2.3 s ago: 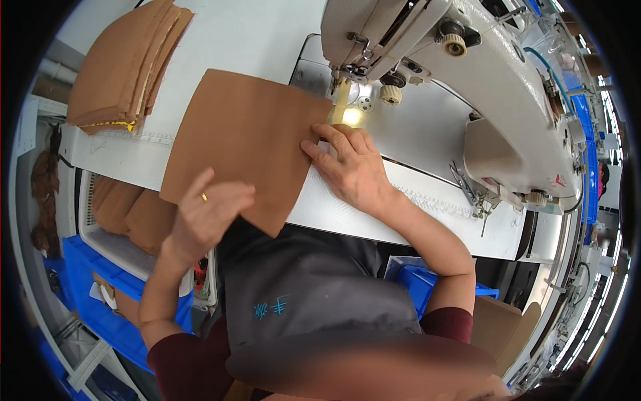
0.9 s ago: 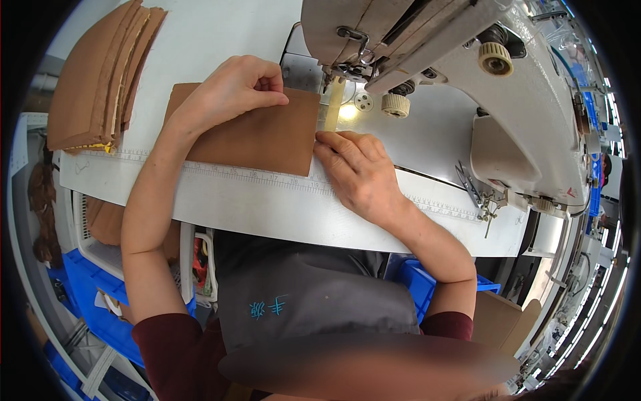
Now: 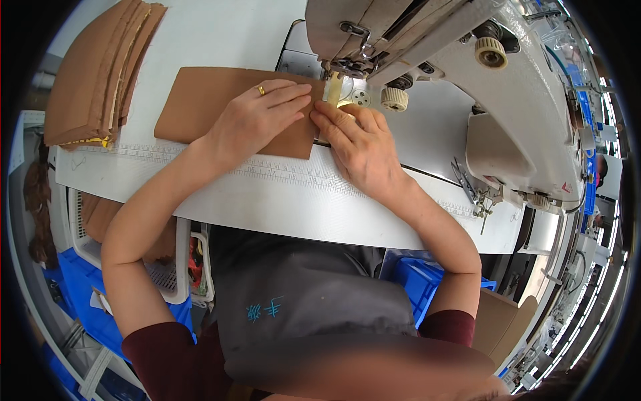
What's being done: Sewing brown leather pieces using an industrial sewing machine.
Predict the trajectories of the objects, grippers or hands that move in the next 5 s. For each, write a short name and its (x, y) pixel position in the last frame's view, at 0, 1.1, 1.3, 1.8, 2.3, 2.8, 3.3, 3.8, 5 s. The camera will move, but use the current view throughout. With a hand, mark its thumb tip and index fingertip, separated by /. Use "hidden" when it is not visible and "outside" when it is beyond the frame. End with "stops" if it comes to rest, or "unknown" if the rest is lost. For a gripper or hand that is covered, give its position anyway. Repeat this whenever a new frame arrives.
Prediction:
brown leather piece: (238, 110) (248, 92) (249, 81) (254, 45) (256, 46) (237, 193) (251, 130) (242, 131) (249, 108)
left hand: (295, 114)/(306, 98) (306, 97)/(316, 80) (309, 87)/(317, 71) (313, 50)/(316, 43) (287, 38)/(302, 29) (213, 174)/(219, 136) (220, 107)/(215, 73) (252, 117)/(258, 89) (308, 101)/(323, 82)
right hand: (335, 140)/(319, 113) (336, 148)/(316, 128) (338, 141)/(320, 123) (351, 104)/(335, 86) (345, 113)/(341, 97) (345, 103)/(339, 88) (370, 171)/(367, 150) (345, 191)/(336, 172) (349, 113)/(334, 87)

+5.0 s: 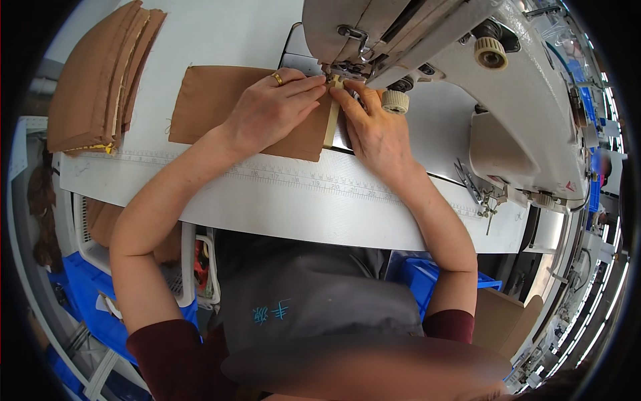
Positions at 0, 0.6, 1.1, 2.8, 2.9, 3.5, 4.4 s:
brown leather piece: (250, 111) (252, 86) (254, 58) (135, 212) (126, 218) hidden hidden
brown leather piece: (83, 80) (83, 80) (83, 80) (83, 80) (83, 80) (83, 80) (64, 77)
left hand: (309, 103)/(323, 83) (310, 80)/(316, 69) (319, 55)/(319, 50) (137, 220)/(126, 205) (159, 199)/(146, 186) (98, 84)/(101, 65) (48, 90)/(57, 79)
right hand: (351, 114)/(335, 88) (343, 144)/(323, 125) (354, 118)/(338, 98) (356, 112)/(348, 97) (357, 111)/(349, 97) (362, 115)/(356, 100) (372, 115)/(367, 101)

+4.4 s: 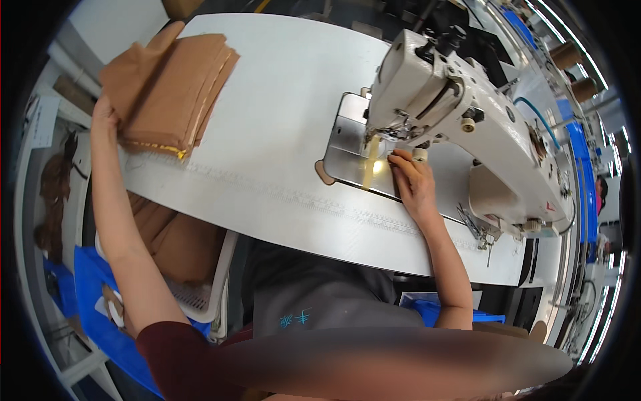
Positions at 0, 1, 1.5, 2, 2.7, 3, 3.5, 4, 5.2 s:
brown leather piece: (135, 72) (302, 179) (308, 164) stops
left hand: (117, 76)/(126, 70) (298, 217)/(306, 208) (346, 152)/(332, 146) (345, 158)/(334, 149) (344, 153)/(331, 147) stops
right hand: (396, 169)/(393, 158) (362, 202)/(354, 182) (367, 207)/(357, 188) (369, 203)/(358, 184) (371, 202)/(360, 183) (371, 203)/(361, 183) (372, 197)/(361, 174) (371, 196)/(361, 172) (370, 192)/(363, 168)

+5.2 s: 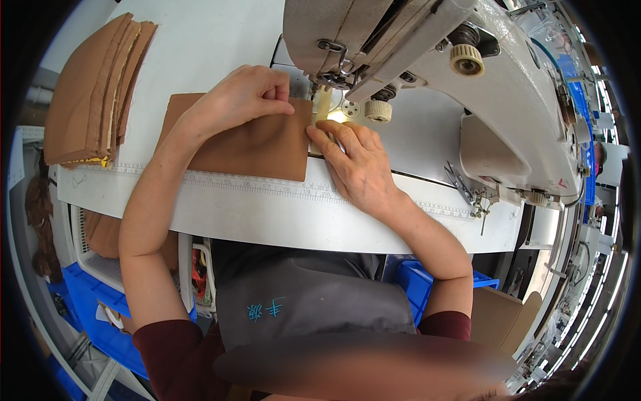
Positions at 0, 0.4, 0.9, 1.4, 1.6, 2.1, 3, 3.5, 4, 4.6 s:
brown leather piece: (238, 138) (239, 140) (233, 130) (238, 108) (240, 107) (241, 103) (244, 62) (244, 60) (227, 221) (230, 152)
left hand: (290, 109)/(269, 102) (290, 108)/(271, 101) (289, 133)/(301, 112) (298, 110)/(305, 93) (301, 106)/(312, 88) (298, 103)/(312, 85) (301, 63)/(304, 57) (282, 60)/(290, 49) (225, 200)/(235, 158) (252, 129)/(259, 99)
right hand: (328, 156)/(314, 128) (331, 156)/(312, 128) (331, 148)/(313, 125) (340, 129)/(321, 106) (341, 125)/(322, 102) (341, 122)/(324, 101) (342, 111)/(328, 96) (344, 124)/(341, 112) (337, 117)/(334, 98) (348, 192)/(339, 172)

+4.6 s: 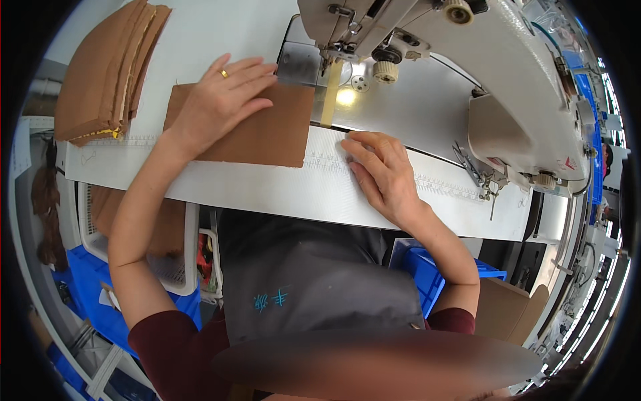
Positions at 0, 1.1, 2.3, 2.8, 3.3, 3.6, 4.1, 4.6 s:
brown leather piece: (240, 124) (240, 122) (254, 96) (256, 84) (261, 47) stops
left hand: (262, 104)/(270, 74) (286, 84)/(281, 80) (311, 87)/(317, 73) (309, 79)/(316, 65) (313, 44)/(314, 40) (313, 43)/(314, 39) (314, 41)/(314, 37) (299, 34)/(304, 27)
right hand: (357, 165)/(348, 144) (333, 188)/(313, 163) (345, 96)/(333, 74) (341, 134)/(323, 115) (351, 100)/(335, 82) (350, 99)/(335, 78) (348, 96)/(334, 76) (345, 103)/(340, 85)

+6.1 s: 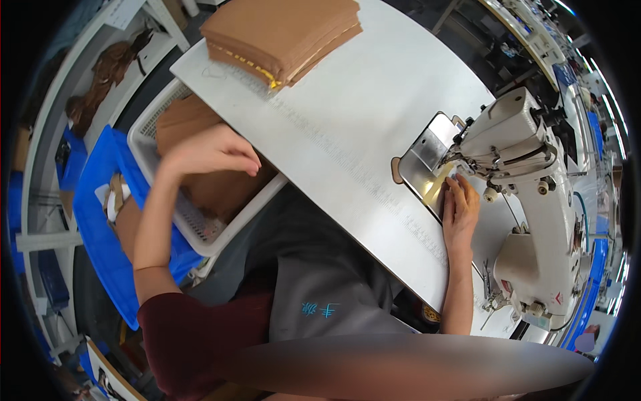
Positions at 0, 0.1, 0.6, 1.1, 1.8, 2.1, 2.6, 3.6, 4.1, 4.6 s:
brown leather piece: (275, 30) (275, 30) (272, 11) (362, 175) (374, 156) (375, 161) (372, 162) (373, 147) (381, 137) (383, 136)
left hand: (249, 166)/(248, 165) (263, 72)/(269, 74) outside/(253, 1) (362, 234)/(385, 197) (410, 153)/(403, 142) (413, 151)/(402, 142) (409, 158)/(397, 147) (411, 173)/(425, 167) (421, 162)/(432, 157) (422, 163)/(433, 155)
right hand: (450, 192)/(450, 179) (450, 191)/(449, 178) (449, 193)/(450, 182) (402, 243)/(408, 227) (406, 217)/(411, 202) (412, 219)/(414, 204) (419, 217)/(421, 198) (427, 204)/(429, 182) (436, 194)/(436, 171) (424, 212)/(419, 192)

